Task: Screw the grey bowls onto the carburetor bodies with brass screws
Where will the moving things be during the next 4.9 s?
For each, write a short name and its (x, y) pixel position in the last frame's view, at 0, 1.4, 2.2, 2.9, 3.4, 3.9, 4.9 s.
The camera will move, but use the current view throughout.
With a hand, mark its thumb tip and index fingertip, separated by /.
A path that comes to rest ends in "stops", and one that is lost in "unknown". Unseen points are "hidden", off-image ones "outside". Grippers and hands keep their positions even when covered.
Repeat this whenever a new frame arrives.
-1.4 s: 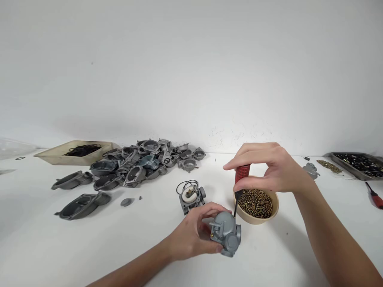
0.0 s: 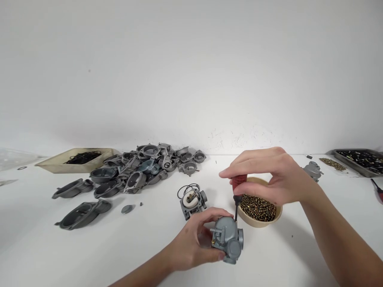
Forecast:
red-handled screwdriver: (238, 188) (243, 184) (238, 184) (242, 181) (217, 206) (214, 209) (204, 215)
left hand: (227, 262)/(230, 219) (226, 262)/(230, 219) (226, 262)/(230, 219) (228, 262)/(229, 220) (232, 270)/(228, 227) (231, 266)/(229, 222) (228, 264)/(228, 227)
right hand: (235, 189)/(222, 185) (234, 192)/(232, 180) (232, 189)/(227, 177) (240, 179)/(230, 166) (220, 204)/(201, 193) (219, 203)/(196, 200) (208, 215)/(181, 204)

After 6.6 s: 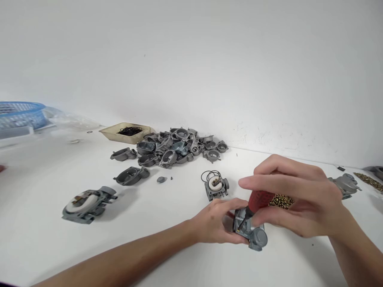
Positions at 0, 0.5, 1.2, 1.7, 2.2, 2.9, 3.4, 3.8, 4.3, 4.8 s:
grey carburetor with bowl fitted: (250, 228) (250, 228) (250, 229) (250, 229) (250, 229) (249, 229) (244, 208) (244, 211) (242, 207) (243, 206)
red-handled screwdriver: (256, 204) (256, 211) (254, 215) (256, 199) (258, 215) (255, 206) (252, 180) (249, 191) (247, 190) (247, 184)
right hand: (257, 210)/(241, 194) (262, 205)/(236, 193) (260, 209)/(236, 205) (256, 207)/(236, 183) (263, 214)/(233, 195) (248, 209)/(242, 199) (245, 179)/(242, 169) (254, 195)/(243, 183) (255, 191)/(237, 178) (251, 188)/(238, 171)

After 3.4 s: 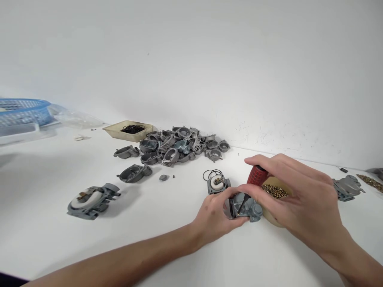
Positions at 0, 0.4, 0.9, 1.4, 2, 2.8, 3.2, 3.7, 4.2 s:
red-handled screwdriver: (254, 180) (252, 192) (250, 191) (249, 185) (249, 197) (248, 175) (248, 180) (245, 186) (302, 182)
left hand: (245, 216)/(242, 194) (247, 221)/(246, 196) (247, 217)/(245, 192) (247, 217)/(245, 193) (248, 217)/(247, 198) (247, 217)/(248, 193) (249, 218)/(248, 201) (249, 217)/(248, 195) (249, 230)/(253, 197)
right hand: (247, 179)/(245, 169) (257, 195)/(246, 184) (258, 191)/(241, 178) (254, 189)/(242, 171) (256, 197)/(238, 190) (244, 179)/(240, 163) (247, 182)/(237, 167) (242, 182)/(239, 167) (298, 180)/(308, 179)

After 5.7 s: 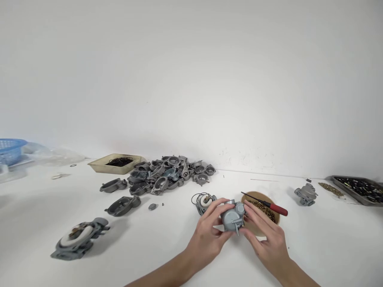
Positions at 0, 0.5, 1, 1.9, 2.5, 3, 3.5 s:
grey carburetor with bowl fitted: (233, 218) (242, 213) (314, 186) (294, 198) stops
left hand: (232, 229)/(235, 208) (233, 224)/(250, 224) (229, 229)/(232, 235) (224, 238)/(229, 245) (223, 238)/(229, 244) (226, 230)/(233, 238) (212, 203)/(212, 195)
right hand: (244, 226)/(244, 206) (235, 224)/(252, 192) (304, 185)/(320, 171) (295, 204)/(293, 188) (299, 203)/(287, 185) stops

